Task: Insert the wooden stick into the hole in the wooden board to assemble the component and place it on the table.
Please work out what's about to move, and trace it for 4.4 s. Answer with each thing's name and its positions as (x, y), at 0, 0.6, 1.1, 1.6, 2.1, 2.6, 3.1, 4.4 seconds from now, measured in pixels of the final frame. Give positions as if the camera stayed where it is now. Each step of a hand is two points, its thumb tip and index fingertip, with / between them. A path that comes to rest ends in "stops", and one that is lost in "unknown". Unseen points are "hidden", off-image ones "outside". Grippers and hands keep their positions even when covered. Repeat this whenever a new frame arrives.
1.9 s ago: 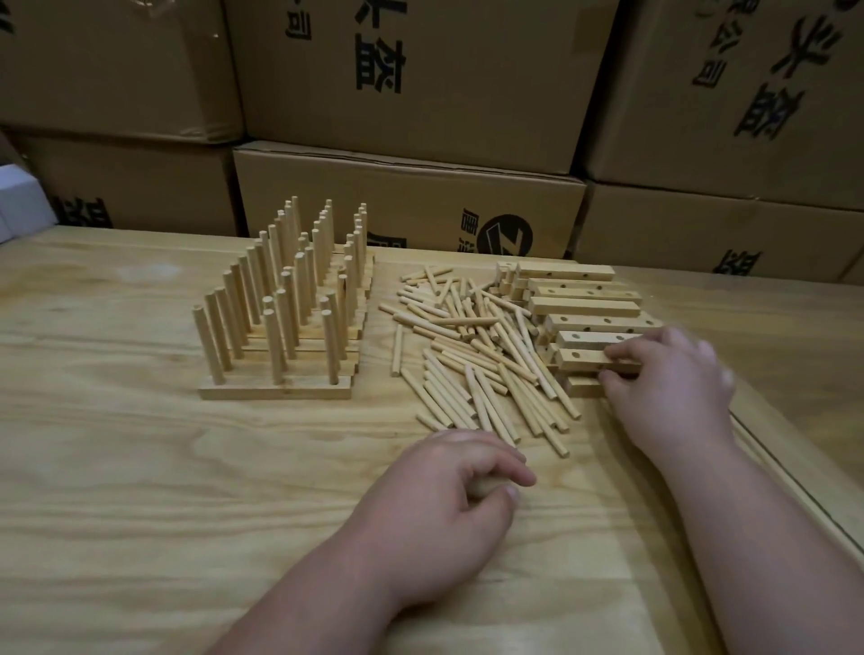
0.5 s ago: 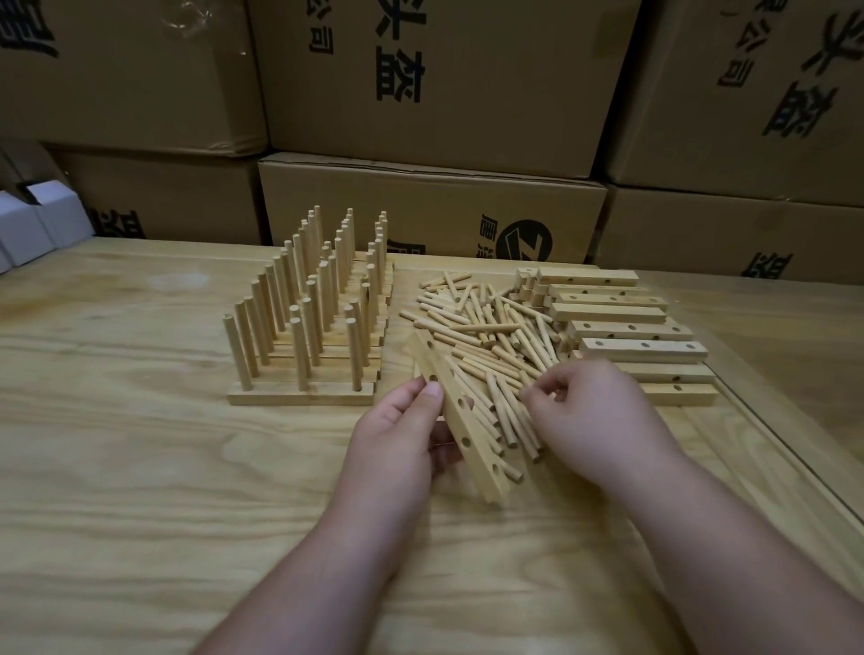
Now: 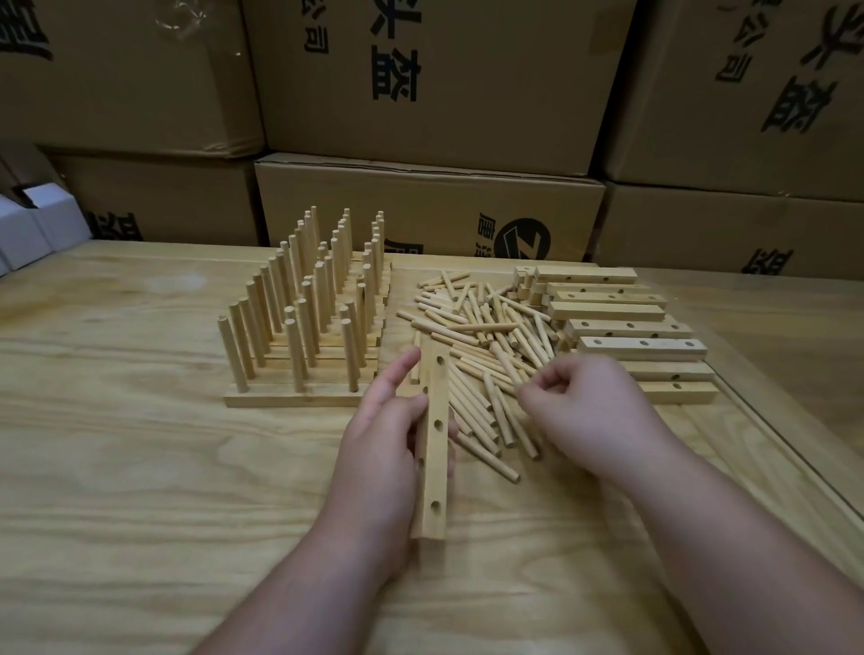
wooden bar with holes: (433, 439) (429, 472) (434, 476) (440, 485) (440, 487) (446, 491) (446, 499) (428, 442)
wooden dowel stick: (514, 374) (490, 379) (496, 375) (502, 379) (496, 386) (502, 393) (503, 395) (455, 333)
left hand: (413, 395)/(427, 348) (407, 376)/(443, 399) (414, 372)/(446, 403) (420, 377)/(454, 418) (415, 380)/(458, 437) (425, 384)/(451, 422) (421, 388)/(453, 444) (394, 373)/(441, 389)
right hand: (523, 391)/(528, 408) (486, 382)/(482, 389) (482, 379)/(482, 382) (489, 383)/(493, 391) (478, 381)/(483, 400) (495, 369)/(508, 413) (488, 373)/(494, 415) (526, 339)/(518, 396)

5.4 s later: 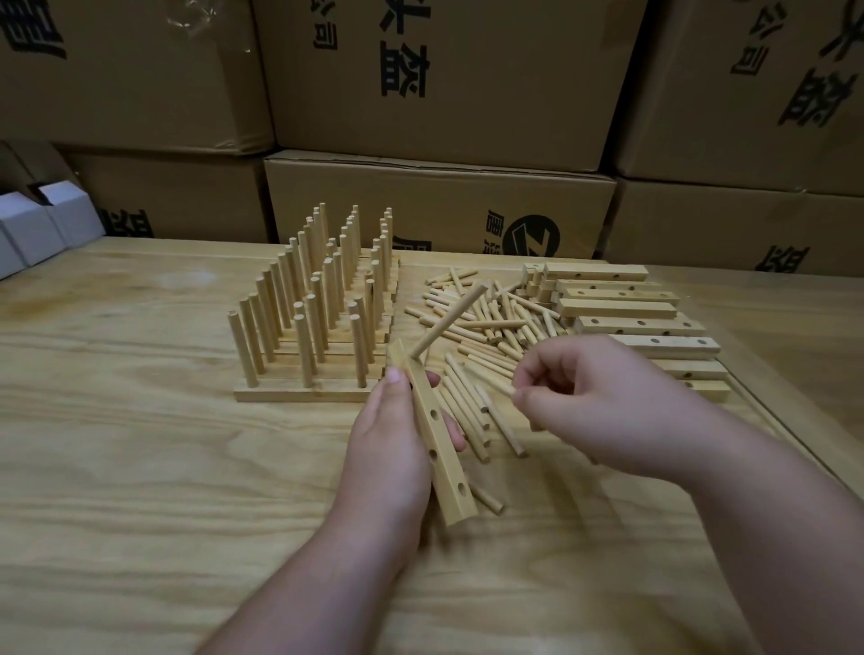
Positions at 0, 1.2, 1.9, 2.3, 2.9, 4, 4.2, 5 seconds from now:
wooden bar with holes: (432, 432) (443, 449) (436, 438) (416, 428) (411, 424) (404, 414) (408, 411) (404, 418)
wooden dowel stick: (448, 321) (490, 347) (470, 337) (429, 319) (417, 316) (427, 315) stops
wooden dowel stick: (516, 396) (498, 424) (492, 408) (468, 381) (458, 375) (458, 384) stops
wooden dowel stick: (474, 489) (474, 489) (474, 489) (477, 490) (479, 459) (481, 460) (463, 480) (493, 452)
left hand: (387, 362)/(443, 374) (413, 373)/(454, 398) (391, 369)/(438, 388) (361, 364)/(417, 371) (360, 363)/(417, 370) (365, 357)/(417, 355) (369, 359)/(416, 358) (361, 355)/(410, 356)
right hand: (512, 391)/(506, 399) (459, 414)/(474, 441) (499, 324)/(483, 384) (463, 488)/(496, 488) (512, 449)/(496, 458) (459, 454)/(472, 477) (440, 482)/(454, 505) (472, 444)/(477, 461)

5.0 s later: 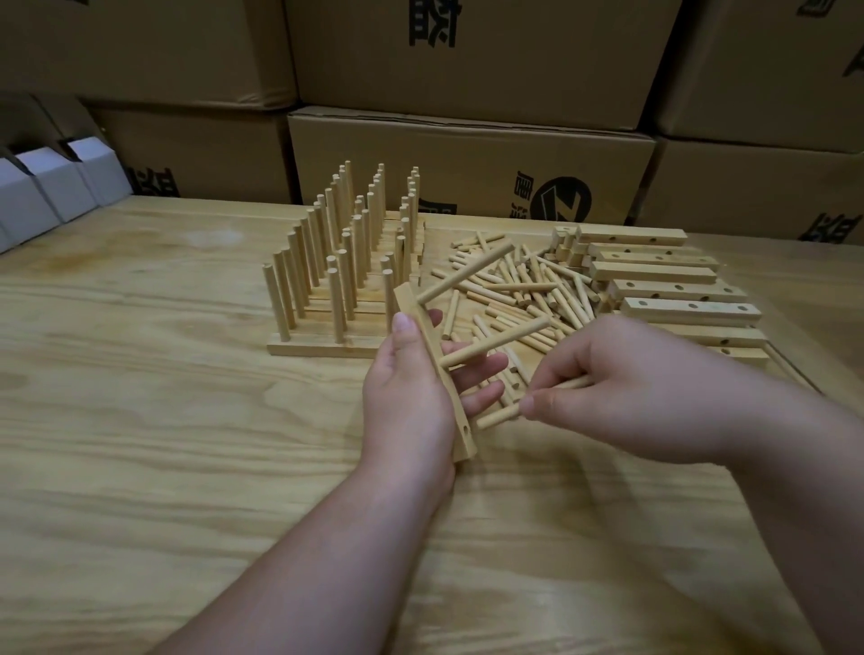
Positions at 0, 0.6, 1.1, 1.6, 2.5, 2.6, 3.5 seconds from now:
wooden bar with holes: (437, 371) (433, 372) (424, 372) (454, 364) hidden hidden hidden
wooden dowel stick: (464, 273) (466, 276) (438, 273) (437, 259) hidden hidden hidden
wooden dowel stick: (494, 342) (491, 346) (471, 342) (494, 310) hidden hidden hidden
wooden dowel stick: (533, 401) (507, 415) (494, 418) (552, 360) hidden hidden hidden
left hand: (396, 308)/(444, 311) (395, 312)/(442, 312) (379, 318)/(432, 314) (397, 320)/(403, 300) unknown
right hand: (508, 396)/(512, 413) (485, 409)/(510, 446) (472, 416)/(503, 455) (513, 413)/(513, 400) unknown

